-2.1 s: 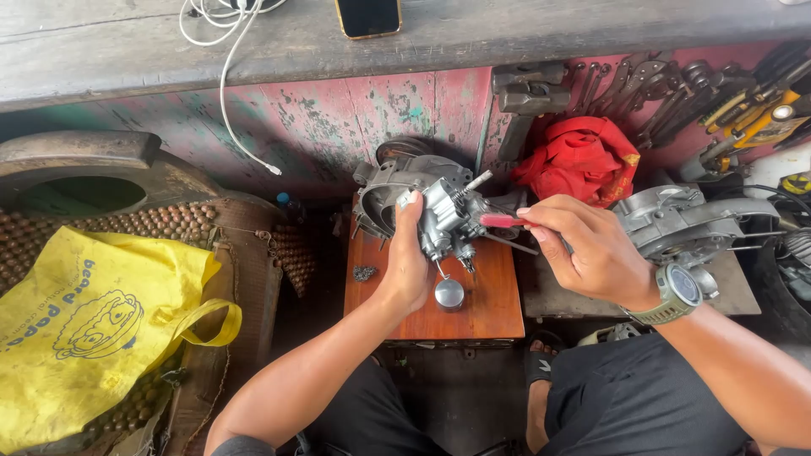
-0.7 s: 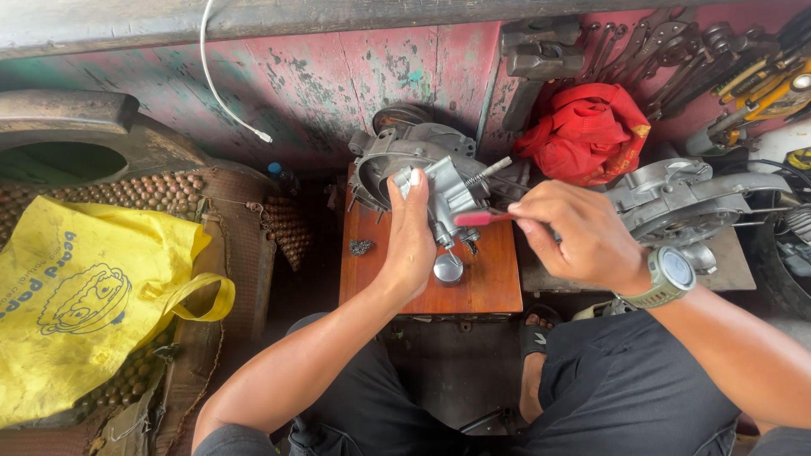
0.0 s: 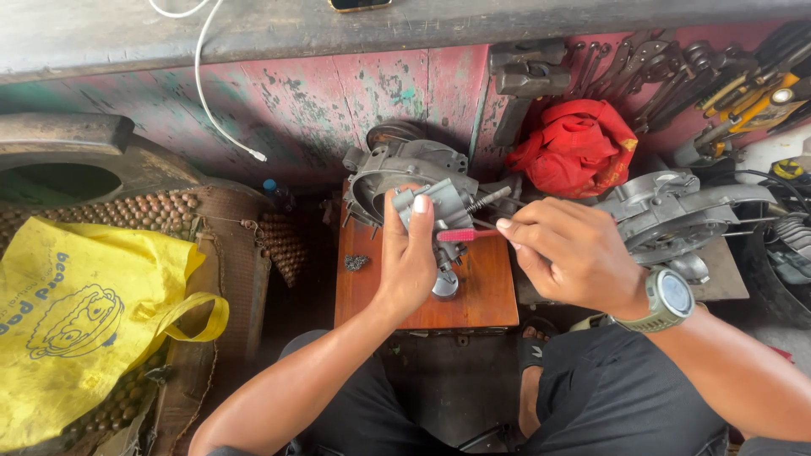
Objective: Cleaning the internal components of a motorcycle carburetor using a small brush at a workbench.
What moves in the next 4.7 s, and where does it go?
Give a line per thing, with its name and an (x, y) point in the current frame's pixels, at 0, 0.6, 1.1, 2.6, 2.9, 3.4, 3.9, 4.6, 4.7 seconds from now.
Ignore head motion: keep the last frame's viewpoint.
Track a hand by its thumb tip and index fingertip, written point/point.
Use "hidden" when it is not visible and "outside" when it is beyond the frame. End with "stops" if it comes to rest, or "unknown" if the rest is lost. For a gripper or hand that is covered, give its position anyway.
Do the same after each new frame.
silver metal carburetor: (446, 218) (445, 220) (448, 230) (453, 238) (452, 238) (453, 239) stops
small red brush: (504, 232) (513, 227) (531, 221) (541, 226) (542, 224) (547, 219) (546, 224) stops
left hand: (418, 205)/(432, 207) (421, 199)/(438, 205) (425, 206)/(439, 212) (427, 208)/(426, 204) (429, 203)/(410, 199) (429, 201)/(402, 198) (429, 204)/(401, 206) stops
right hand: (514, 232)/(508, 239) (518, 227)/(513, 235) (525, 226)/(524, 235) (520, 231)/(522, 232) (523, 229)/(524, 232) (531, 223)/(531, 226) (530, 229)/(528, 232) stops

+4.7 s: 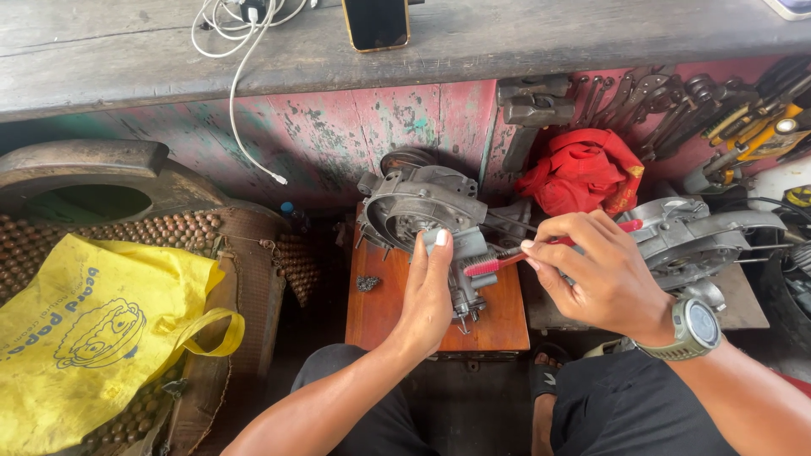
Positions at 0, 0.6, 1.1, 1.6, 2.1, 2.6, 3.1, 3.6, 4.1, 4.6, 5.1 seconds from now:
right hand: (534, 254)/(533, 256) (533, 250)/(531, 253) (535, 253)/(530, 253) (540, 249)/(531, 246) (543, 247)/(532, 244) (538, 255)/(527, 257) (527, 261)/(515, 263) (538, 254)/(528, 254) (535, 259)/(520, 262) (534, 262)/(517, 263) (542, 256)/(527, 257)

